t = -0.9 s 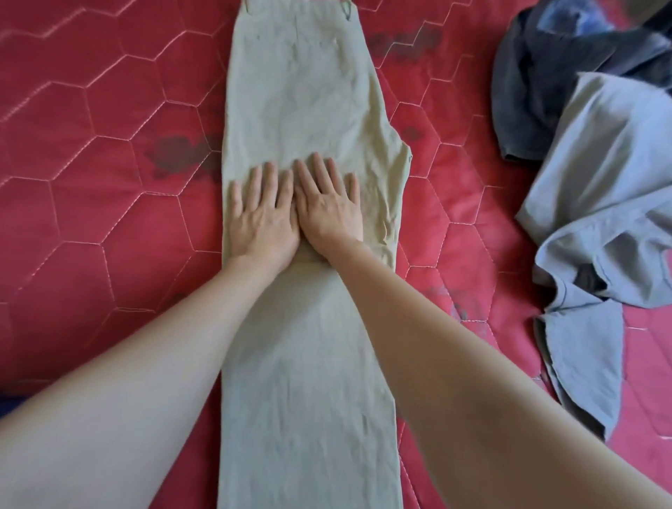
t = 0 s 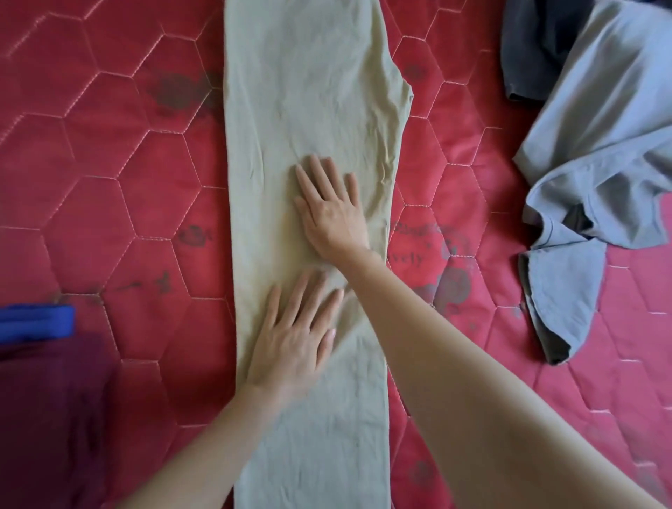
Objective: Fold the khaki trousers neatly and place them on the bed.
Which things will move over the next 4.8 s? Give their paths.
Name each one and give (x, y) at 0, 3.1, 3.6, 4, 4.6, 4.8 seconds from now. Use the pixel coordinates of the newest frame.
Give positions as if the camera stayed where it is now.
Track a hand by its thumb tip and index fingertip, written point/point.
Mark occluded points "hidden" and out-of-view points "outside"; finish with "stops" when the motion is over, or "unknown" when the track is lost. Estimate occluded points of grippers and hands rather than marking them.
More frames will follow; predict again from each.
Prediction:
khaki trousers: (310, 252) (312, 271) (307, 196) (308, 191) (319, 292) (319, 299)
left hand: (328, 328)/(333, 290) (240, 322)/(241, 325) (259, 345)/(250, 328) (249, 372)/(229, 383) (270, 507)/outside (265, 449)/(257, 456)
right hand: (300, 197)/(302, 167) (388, 326)/(394, 342) (370, 327)/(370, 331) (378, 359)/(379, 373) (394, 475)/(396, 491) (387, 440)/(390, 436)

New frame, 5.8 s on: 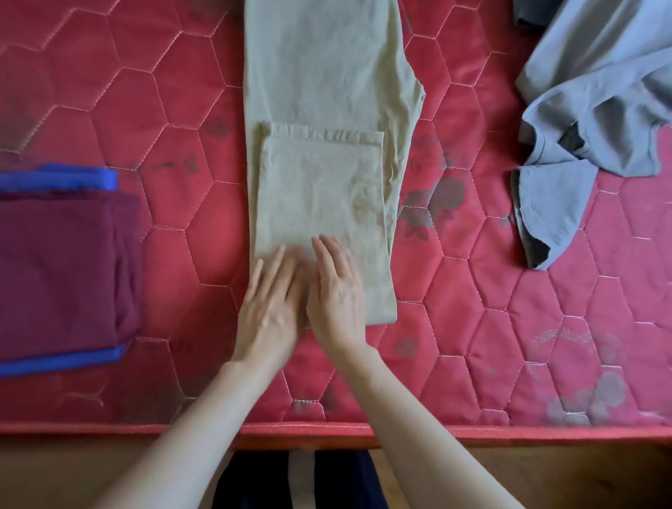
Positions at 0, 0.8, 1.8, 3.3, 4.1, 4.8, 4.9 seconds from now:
khaki trousers: (326, 147) (322, 162) (320, 147) (323, 150) (328, 196) (316, 181) (317, 183)
left hand: (299, 296)/(299, 267) (301, 296)/(302, 259) (302, 177)/(293, 138) (244, 311)/(250, 295) (122, 134)/(121, 96) (264, 138)/(243, 84) (262, 134)/(239, 76)
right hand: (322, 266)/(319, 242) (316, 281)/(324, 246) (342, 155)/(358, 119) (392, 310)/(395, 295) (529, 167)/(588, 69) (342, 118)/(368, 68) (347, 122)/(372, 96)

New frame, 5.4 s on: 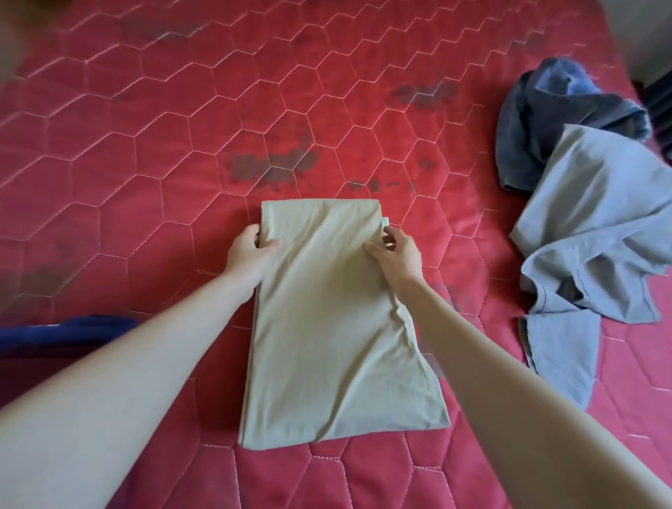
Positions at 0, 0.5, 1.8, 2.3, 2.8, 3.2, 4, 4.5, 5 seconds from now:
khaki trousers: (331, 325) (333, 320) (341, 337) (338, 329) (334, 329) (335, 328) (330, 328) (328, 322) (332, 311)
left hand: (279, 243)/(276, 233) (280, 220)/(271, 198) (281, 278)/(282, 283) (285, 241)/(281, 243) (276, 228)/(269, 230) (276, 239)/(282, 208) (283, 262)/(269, 229) (293, 310)/(293, 276) (308, 335)/(309, 297)
right hand: (365, 244)/(377, 232) (359, 225)/(376, 211) (396, 284)/(399, 290) (389, 250)/(391, 254) (374, 225)/(378, 230) (372, 217)/(372, 213) (366, 238)/(378, 213) (349, 304)/(355, 274) (328, 333)/(331, 297)

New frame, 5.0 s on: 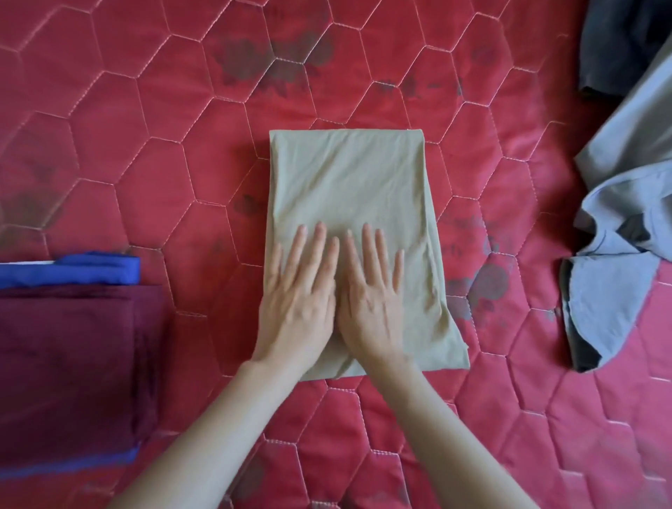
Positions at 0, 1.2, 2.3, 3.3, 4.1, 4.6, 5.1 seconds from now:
khaki trousers: (352, 252) (356, 267) (352, 263) (375, 249) stops
left hand: (324, 279)/(326, 236) (339, 141)/(325, 98) (364, 148)/(346, 131) (309, 263)/(289, 221) (346, 259)/(336, 208) (289, 227)/(262, 190) (291, 251)/(255, 214)
right hand: (346, 275)/(351, 235) (417, 134)/(435, 108) (409, 336)/(457, 329) (438, 217)/(461, 176) (399, 235)/(411, 198) (456, 243)/(481, 214) (454, 251)/(480, 217)

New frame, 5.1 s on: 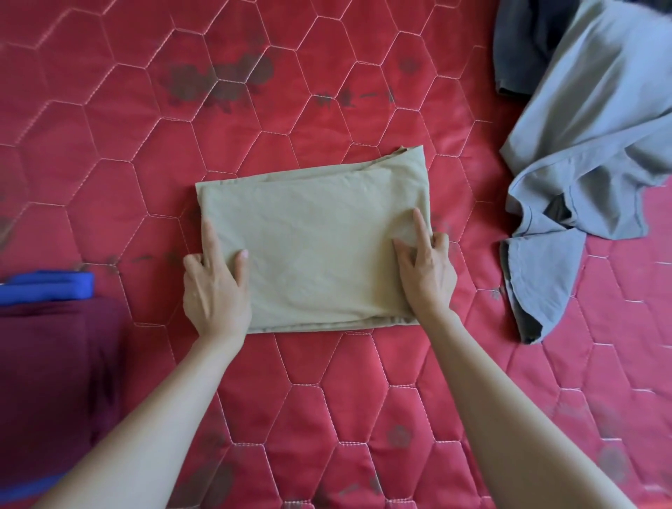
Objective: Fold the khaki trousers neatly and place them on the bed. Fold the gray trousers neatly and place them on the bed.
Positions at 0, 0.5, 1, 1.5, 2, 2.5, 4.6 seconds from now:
khaki trousers: (320, 247) (355, 318) (602, 437) outside outside outside outside
left hand: (244, 253)/(205, 221) (261, 303)/(235, 267) (428, 364)/(416, 320) (598, 400)/(590, 360) (612, 380)/(619, 343) (637, 392)/(642, 355) unknown
right hand: (399, 241)/(419, 208) (424, 296)/(444, 268) (588, 391)/(613, 360) outside outside outside unknown

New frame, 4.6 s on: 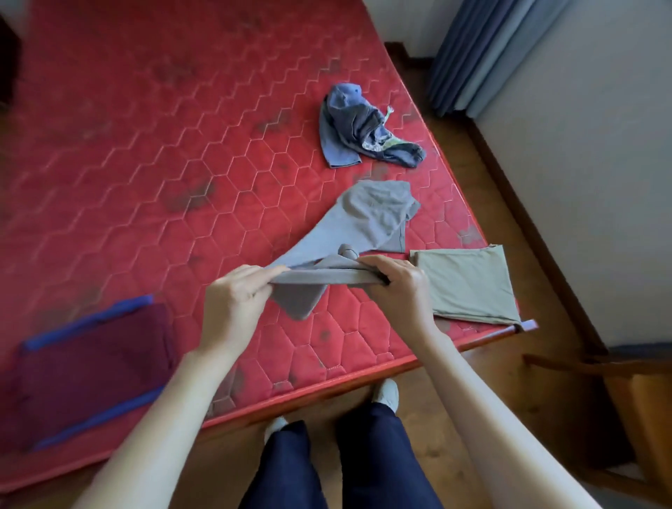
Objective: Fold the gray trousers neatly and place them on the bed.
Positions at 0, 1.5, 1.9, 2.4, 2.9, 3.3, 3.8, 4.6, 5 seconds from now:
gray trousers: (336, 247) (348, 257) (354, 247) (382, 197) (421, 152) (375, 220) (311, 273) (376, 204) hidden
left hand: (263, 283)/(283, 268) (360, 218)/(350, 193) (362, 210)/(345, 205) (367, 192)/(355, 182) (284, 10)/outside outside (138, 20)/outside (40, 137)/(25, 93) unknown
right hand: (362, 280)/(363, 263) (374, 226)/(385, 201) (384, 227)/(389, 223) (419, 203)/(419, 196) (440, 75)/(470, 52) outside outside outside unknown

